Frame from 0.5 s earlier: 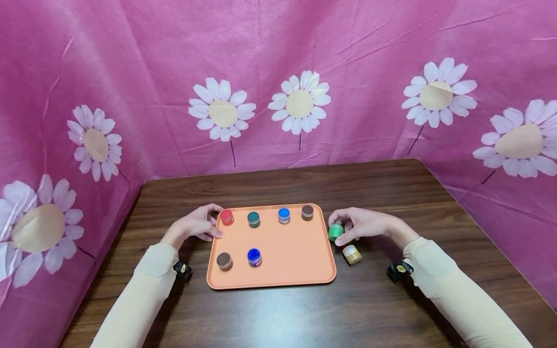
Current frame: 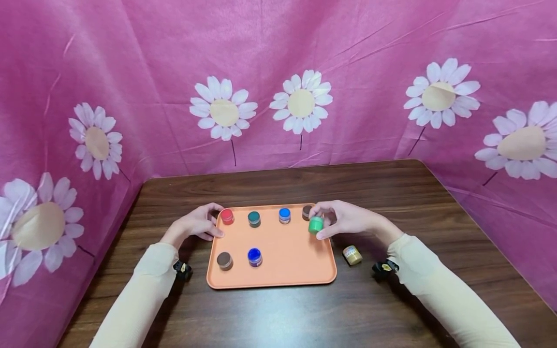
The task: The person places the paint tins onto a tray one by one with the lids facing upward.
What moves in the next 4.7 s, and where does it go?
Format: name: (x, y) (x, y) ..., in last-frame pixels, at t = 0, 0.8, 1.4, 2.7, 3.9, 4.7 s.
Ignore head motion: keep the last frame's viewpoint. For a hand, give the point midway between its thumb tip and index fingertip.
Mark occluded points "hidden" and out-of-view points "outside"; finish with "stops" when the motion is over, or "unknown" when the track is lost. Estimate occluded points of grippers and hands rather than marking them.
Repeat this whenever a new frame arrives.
light green paint tin: (316, 225) (292, 231) (288, 247) (289, 253) stops
right hand: (320, 230) (293, 237) (290, 256) (292, 264) (292, 264) (315, 248)

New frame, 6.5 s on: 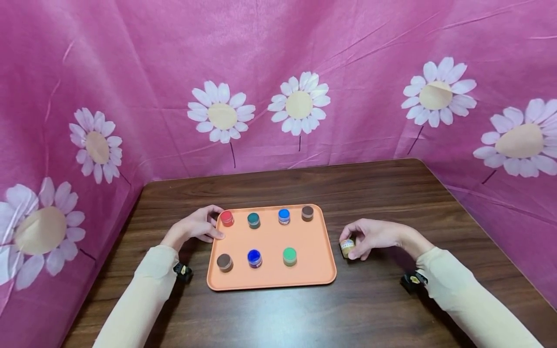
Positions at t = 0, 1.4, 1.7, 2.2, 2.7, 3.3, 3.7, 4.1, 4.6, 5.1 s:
yellow paint tin: (348, 248) (341, 247) (338, 243) (328, 246) (321, 245) (318, 249) stops
right hand: (353, 254) (349, 250) (345, 245) (334, 246) (321, 243) (317, 248) stops

